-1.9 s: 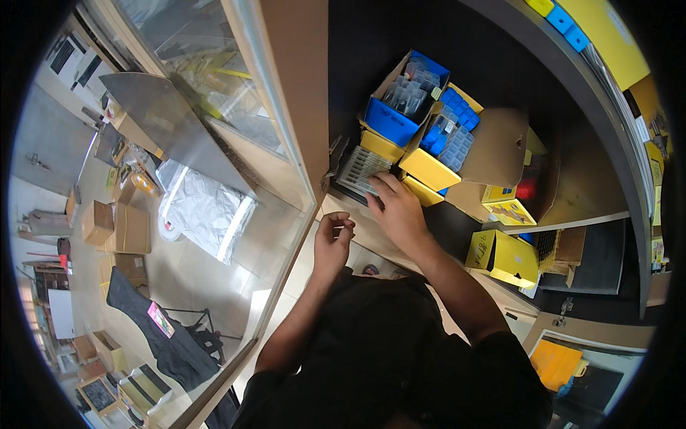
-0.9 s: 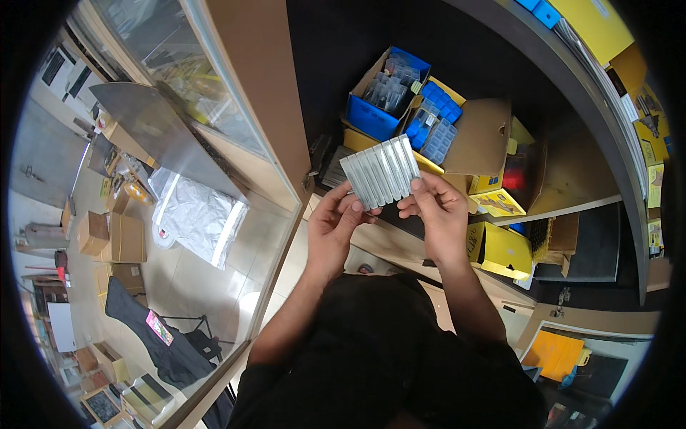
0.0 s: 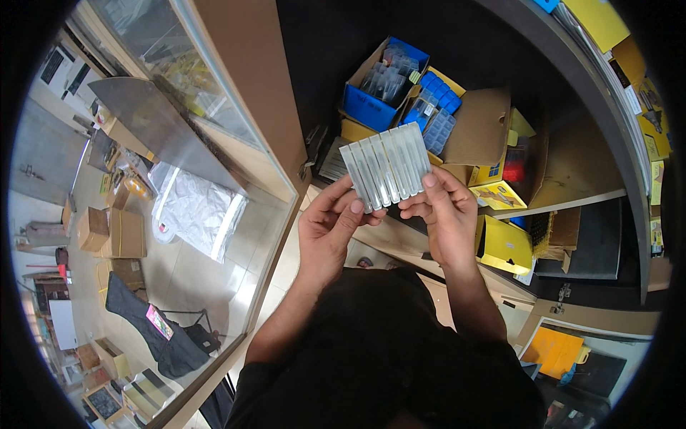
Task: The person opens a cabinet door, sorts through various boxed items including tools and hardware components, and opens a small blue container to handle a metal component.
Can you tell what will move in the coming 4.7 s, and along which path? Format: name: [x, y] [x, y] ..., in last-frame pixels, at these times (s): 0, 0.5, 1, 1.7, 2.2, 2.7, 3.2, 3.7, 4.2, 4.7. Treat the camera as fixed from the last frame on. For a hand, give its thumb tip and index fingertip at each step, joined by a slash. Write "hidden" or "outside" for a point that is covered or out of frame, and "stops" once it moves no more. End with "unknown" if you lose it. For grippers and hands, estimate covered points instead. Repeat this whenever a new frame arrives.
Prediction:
flat pack of clear tool tubes: [386, 167] [382, 166] [379, 205] [347, 159] [348, 161] [349, 158] [358, 159] [366, 167] stops
left hand: [356, 203]/[356, 174] [353, 203]/[354, 174] [366, 234]/[369, 221] [318, 173]/[346, 166] [324, 186]/[337, 183] [319, 178]/[336, 174] [337, 182]/[331, 170] [433, 168]/[382, 118] [432, 169]/[389, 133] [427, 172]/[394, 136]
right hand: [431, 175]/[414, 164] [429, 173]/[410, 164] [398, 219]/[400, 203] [361, 193]/[351, 168] [353, 200]/[341, 177] [348, 207]/[344, 174] [365, 220]/[363, 190] [449, 201]/[462, 183] [416, 155]/[424, 115] [460, 157]/[462, 107]

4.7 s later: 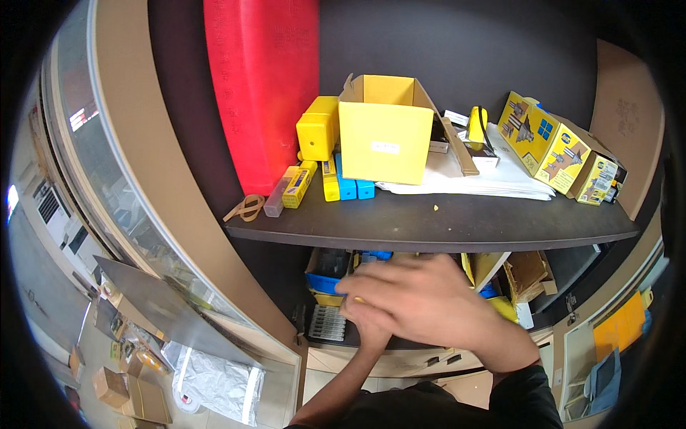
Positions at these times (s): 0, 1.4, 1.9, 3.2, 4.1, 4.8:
plain yellow open cardboard box: [386, 131] [396, 100] [393, 100] [512, 44] [429, 107] [392, 120]
left hand: [395, 304]/[357, 291] [375, 189]/[358, 170] [366, 192]/[353, 187] [303, 203]/[290, 223] [372, 240]/[355, 251] [374, 240]/[354, 260]
right hand: [364, 305]/[354, 280] [430, 201]/[428, 186] [428, 202]/[427, 193] [537, 110]/[547, 75] [458, 126]/[461, 97] [340, 139]/[328, 106]

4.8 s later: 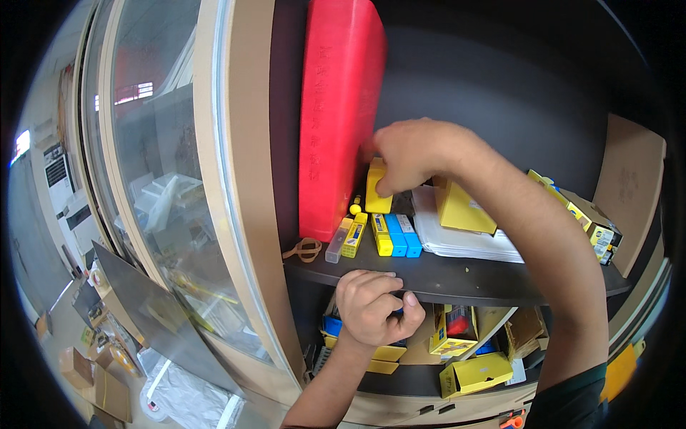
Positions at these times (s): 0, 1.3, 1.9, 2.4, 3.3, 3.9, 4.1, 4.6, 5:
chunky yellow plastic case: [378, 187] [413, 164] [375, 181] [376, 180] stops
black and yellow screwdriver: [355, 205] [355, 205] [355, 205] [355, 205] [354, 207] [378, 136] [382, 129] [382, 124] [412, 178]
left hand: [410, 292]/[394, 306] [405, 292]/[395, 307] [407, 291]/[395, 308] [404, 291]/[395, 305] [412, 287]/[401, 300] [410, 286]/[402, 295] [411, 285]/[402, 296] [409, 286]/[400, 296] [387, 270]/[356, 237]
right hand: [389, 200]/[378, 165] [422, 195]/[407, 146] [379, 206]/[373, 157] [373, 205]/[375, 195] [371, 201]/[371, 194] [390, 124]/[392, 115] [401, 95]/[402, 99] [404, 82]/[408, 92] [426, 105]/[426, 123]

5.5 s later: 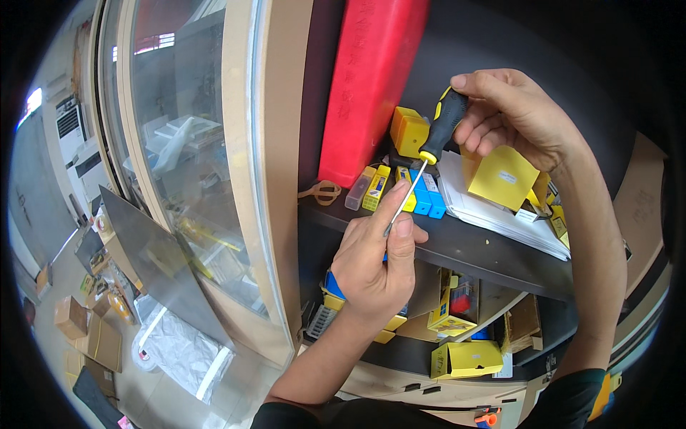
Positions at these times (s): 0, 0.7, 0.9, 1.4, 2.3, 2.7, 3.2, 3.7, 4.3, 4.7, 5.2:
black and yellow screwdriver: [431, 150] [391, 113] [393, 125] [386, 138] [376, 160] stops
slim blue case with white label: [433, 195] [433, 195] [433, 195] [433, 195] [433, 195] [439, 201] [443, 212] [455, 244] [448, 246] [437, 220] [444, 201]
slim plain blue case: [420, 194] [420, 194] [420, 194] [420, 194] [420, 194] [421, 199] [421, 209] stops
left hand: [401, 218]/[394, 181] [420, 252]/[405, 237] [416, 250]/[407, 240] [414, 249]/[410, 246] [414, 255]/[410, 253] [411, 254]/[405, 254] [408, 253]/[401, 252] [424, 262]/[416, 250] [422, 263]/[425, 248] [404, 253]/[402, 243] [398, 245]/[394, 238]
right hand: [455, 82]/[452, 104] [392, 122]/[394, 98] [400, 133]/[398, 112] [397, 155]/[389, 146] [424, 199]/[417, 182] [430, 213]/[418, 188] [439, 246]/[436, 195] [465, 282]/[470, 251] [461, 280]/[468, 274] [445, 270]/[450, 240] [435, 247]/[443, 237]

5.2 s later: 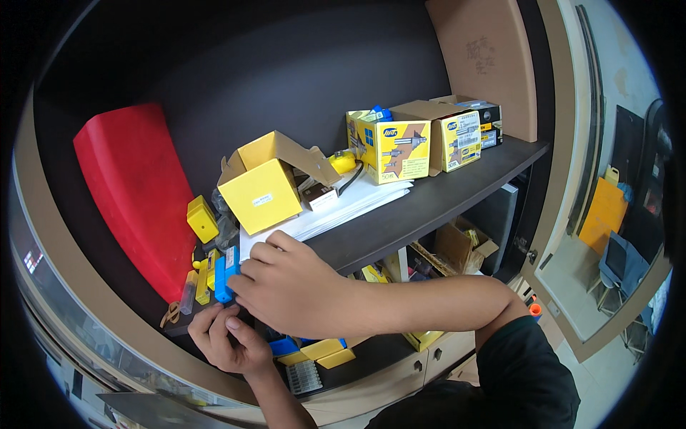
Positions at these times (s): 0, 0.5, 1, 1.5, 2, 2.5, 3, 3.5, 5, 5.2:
yellow printed carton with tool picture: [390, 146] [390, 146] [396, 145] [409, 142] [404, 142] [403, 137] [398, 133] [397, 133] [404, 142] [404, 142]
bundle of clear tubes with blue caps: [376, 115] [376, 115] [376, 115] [376, 115] [376, 115] [376, 115] [376, 115] [376, 115] hidden [370, 101]
left hand: [229, 316]/[231, 310] [224, 318]/[229, 312] [219, 314]/[224, 312] [207, 316]/[208, 313] [211, 317]/[214, 316] [217, 316]/[219, 316] [220, 316]/[221, 317] [220, 316]/[221, 317] [371, 125]/[353, 100] [370, 127]/[350, 98]
right hand: [250, 300]/[253, 287] [383, 159]/[383, 132] [407, 148]/[408, 123] [441, 156]/[444, 119] [412, 164]/[408, 123] [420, 154]/[413, 129] [423, 155]/[417, 135] stops

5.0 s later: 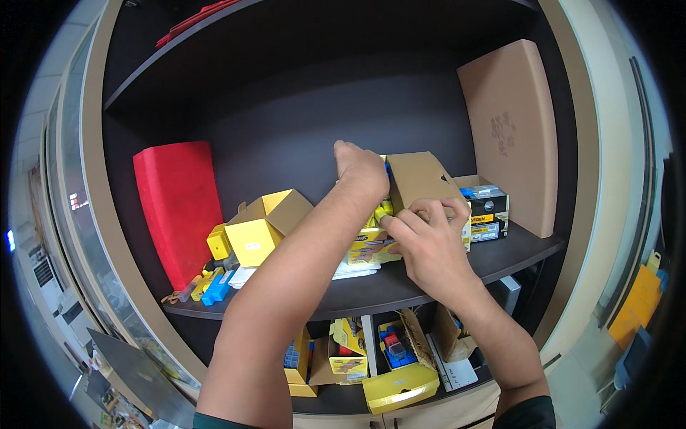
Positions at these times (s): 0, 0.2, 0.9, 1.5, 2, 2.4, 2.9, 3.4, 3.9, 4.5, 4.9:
bundle of clear tubes with blue caps: hidden [383, 176] [357, 182] [309, 321] [308, 329] [316, 336] [333, 345] [327, 346] [317, 359] [317, 390] [316, 394]
left hand: [373, 200]/[365, 173] [374, 201]/[365, 171] [386, 199]/[366, 188] [296, 325]/[317, 297] [301, 329]/[309, 298] [300, 329]/[327, 305] [305, 334]/[346, 321] [312, 335]/[344, 322] [306, 355]/[324, 344] [294, 384]/[315, 381] [294, 391]/[316, 387]
right hand: [403, 241]/[390, 226] [404, 241]/[390, 223] [401, 243]/[398, 208] [339, 360]/[314, 277] [344, 361]/[316, 292] [343, 370]/[317, 301] [340, 381]/[312, 317] [336, 376]/[307, 315] [354, 383]/[326, 340] [336, 418]/[332, 383] [327, 420]/[326, 384]

